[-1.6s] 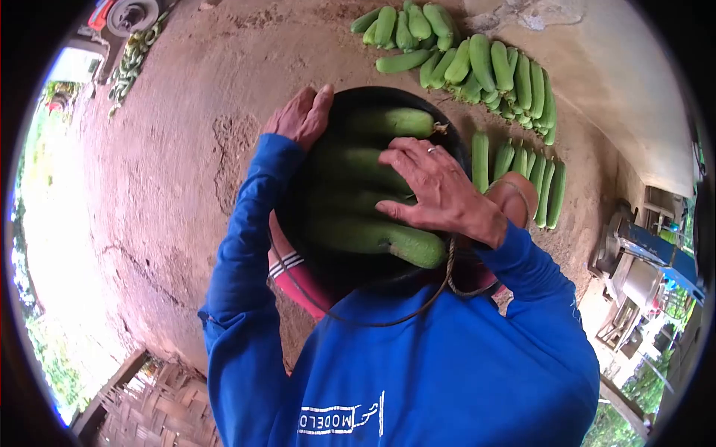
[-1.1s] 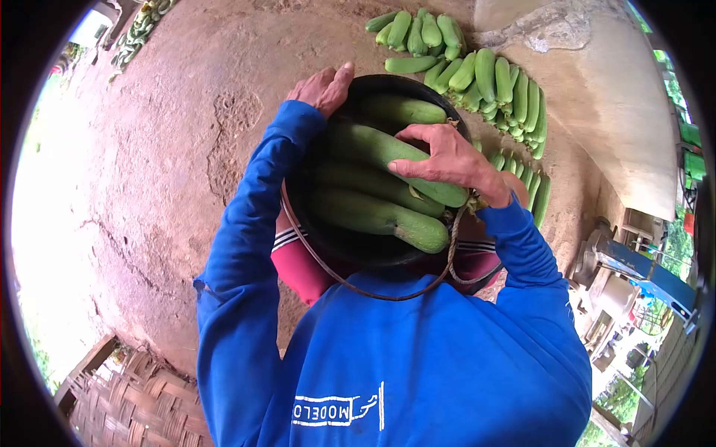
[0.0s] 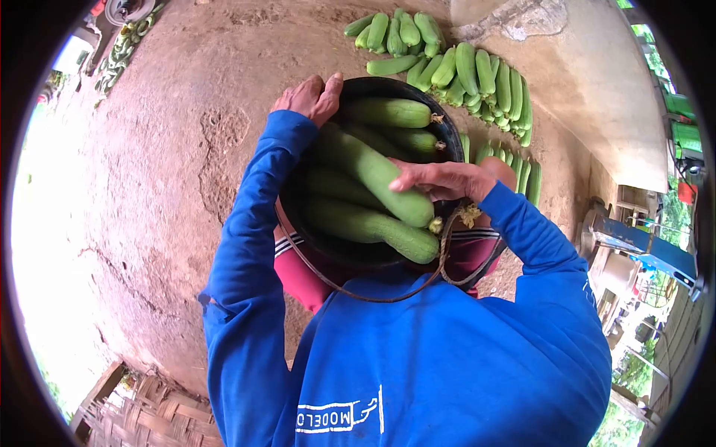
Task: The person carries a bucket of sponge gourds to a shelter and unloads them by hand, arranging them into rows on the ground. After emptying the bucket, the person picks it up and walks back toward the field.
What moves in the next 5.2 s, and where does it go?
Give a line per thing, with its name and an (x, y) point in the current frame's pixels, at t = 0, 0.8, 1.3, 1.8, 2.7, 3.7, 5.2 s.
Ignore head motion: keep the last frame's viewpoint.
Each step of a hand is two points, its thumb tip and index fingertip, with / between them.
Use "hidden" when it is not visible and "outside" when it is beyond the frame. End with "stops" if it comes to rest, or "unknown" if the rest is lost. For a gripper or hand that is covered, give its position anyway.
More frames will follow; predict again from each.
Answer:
black bucket: (371, 177) (367, 179) (351, 176) (374, 181) (378, 176) (365, 177) (353, 177)
long green sponge gourd: (371, 171) (466, 176) (469, 182) (487, 199) (494, 185) (501, 201) (549, 183)
sponge gourd with yellow fleck: (375, 227) (410, 193) (405, 202) (415, 221) (432, 223) (402, 232) (357, 211)
left hand: (338, 78)/(318, 98) (332, 78)/(318, 92) (320, 85)/(313, 77) (336, 77)/(323, 88) (342, 77)/(319, 94) (337, 78)/(318, 88) (319, 83)/(307, 88)
right hand: (396, 185)/(375, 177) (495, 209)/(472, 197) (496, 199)/(447, 200) (507, 218)/(470, 217) (523, 197)/(480, 192) (519, 217)/(486, 213) (558, 159)/(555, 156)

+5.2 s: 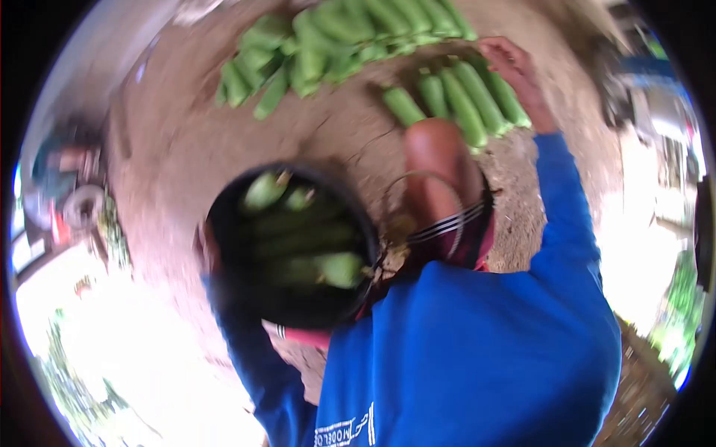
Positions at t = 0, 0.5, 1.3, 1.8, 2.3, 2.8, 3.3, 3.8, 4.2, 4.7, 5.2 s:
sponge gourd with yellow fleck: (315, 269) (304, 263) (388, 162) (517, 75) (502, 80) stops
ridged green sponge gourd: hidden hidden hidden hidden hidden hidden hidden hidden (277, 276) (239, 148) (462, 24)
slender green sponge gourd: hidden hidden hidden hidden hidden hidden hidden hidden (308, 267) (289, 180) (473, 55)
left hand: (203, 223)/(209, 217) (205, 221)/(214, 228) (206, 225)/(215, 226) (211, 226)/(215, 220) (201, 236)/(223, 234) (202, 226)/(213, 231) (189, 230)/(212, 225) (191, 236)/(211, 234) (191, 232)/(208, 230) (197, 228)/(211, 230) unknown
right hand: (487, 51)/(482, 48) (323, 292)/(298, 256) (432, 268)/(436, 211) (527, 96)/(530, 97) (510, 107)/(518, 98) (404, 60)/(398, 54) (283, 276)/(253, 260) (271, 253)/(252, 244) (286, 283)/(257, 260) (281, 16)/(262, 39) outside

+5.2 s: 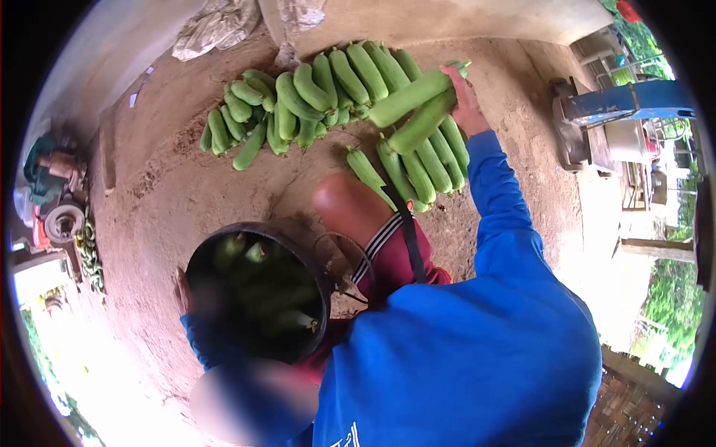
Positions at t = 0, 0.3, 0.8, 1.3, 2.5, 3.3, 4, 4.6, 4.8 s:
ridged green sponge gourd: (412, 97) (440, 114) (448, 146) (457, 151) (457, 143) stops
slender green sponge gourd: (422, 124) (459, 131) (465, 138) hidden (443, 89) (425, 85) (421, 74) (432, 78) (438, 81)
right hand: (453, 67)/(444, 69) (457, 83)/(452, 86) (437, 128)/(442, 120) (430, 137)/(441, 129) (462, 101)/(456, 102) (428, 70)/(421, 77) (422, 74)/(420, 74) (429, 74)/(451, 84) (435, 78)/(455, 90)

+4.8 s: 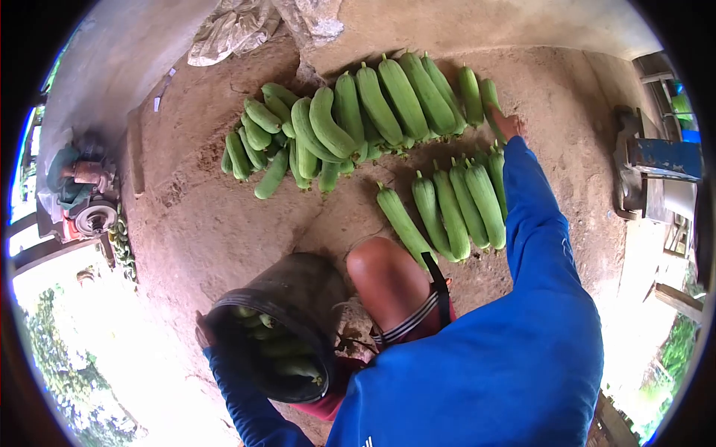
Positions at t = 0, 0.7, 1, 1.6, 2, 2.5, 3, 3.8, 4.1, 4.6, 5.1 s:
slender green sponge gourd: (492, 110) (510, 118) (530, 174) (523, 185) (522, 184) (524, 183) (524, 183) hidden hidden hidden hidden
short green sponge gourd: (471, 96) (511, 102) (511, 102) (511, 102) (511, 102) (511, 102) (511, 102) (511, 102) (511, 102) hidden hidden
tapered green sponge gourd: (444, 92) (444, 92) (444, 92) (444, 92) (444, 92) (446, 91) (476, 91) (488, 92) (484, 92) (419, 166) hidden
right hand: (489, 107)/(512, 120) (515, 119)/(506, 120) (541, 180)/(533, 185) (533, 189)/(530, 200) (526, 182)/(531, 186) (460, 111)/(463, 111) (480, 105)/(479, 100) (496, 105)/(494, 111) (482, 118)/(496, 119) (348, 193)/(344, 183) (248, 347)/(232, 342)

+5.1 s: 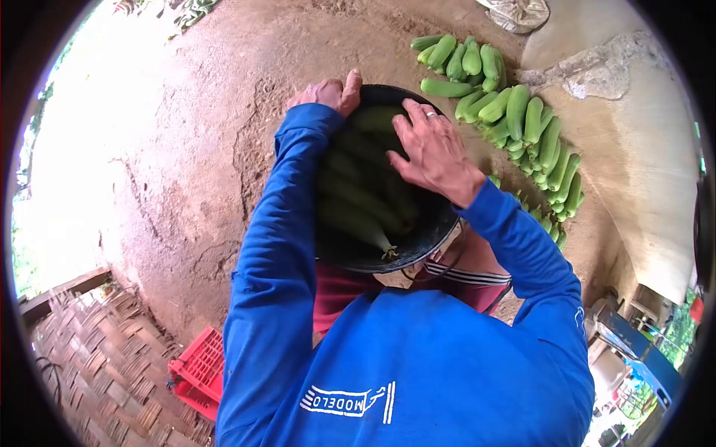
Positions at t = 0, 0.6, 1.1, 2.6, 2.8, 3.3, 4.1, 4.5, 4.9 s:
plump pale green sponge gourd: (380, 120) (432, 136) (468, 106) (455, 98) stops
light green sponge gourd: hidden (428, 158) (428, 158) (396, 141) (407, 145) (554, 139) stops
right hand: (401, 152)/(403, 130) (442, 158)/(449, 130) (475, 101)/(468, 111) (403, 188)/(397, 143) (429, 156)/(429, 134) (566, 152)/(562, 149) (502, 136)/(504, 127) (383, 157)/(381, 136) (374, 168)/(378, 131)

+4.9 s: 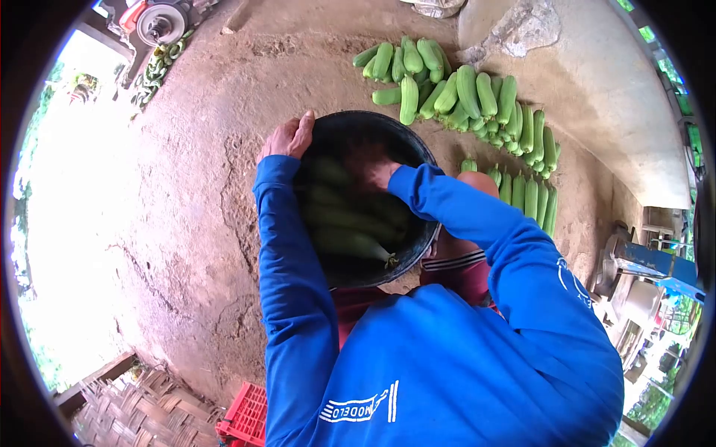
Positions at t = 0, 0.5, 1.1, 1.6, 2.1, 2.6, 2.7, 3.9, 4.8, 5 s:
black bucket: (360, 201) (356, 199) (356, 199) (352, 199) (350, 201) (338, 207) (332, 211) (362, 196) stops
pair of green sponge gourds: (352, 170) (459, 110) (360, 170) (379, 195) (513, 147) (547, 137) (536, 129) (518, 125) hidden hidden
sponge gourd with dried blossom: (352, 244) (352, 244) (352, 244) (352, 244) (352, 244) (352, 244) (352, 244) (345, 238) (451, 50) (440, 59)
left hand: (309, 114)/(301, 132) (309, 110)/(299, 129) (306, 111)/(296, 129) (305, 109)/(294, 127) (299, 114)/(293, 129) (287, 121)/(283, 129) (278, 126)/(273, 126) (309, 112)/(303, 125) stops
right hand: (352, 188)/(346, 154) (466, 90)/(438, 100) (356, 188)/(362, 173) (355, 194)/(368, 186) (546, 143)/(502, 126) (550, 125)/(540, 128) (532, 116)/(530, 118) (362, 254)/(363, 228) (450, 49)/(450, 56) (446, 50)/(449, 56)

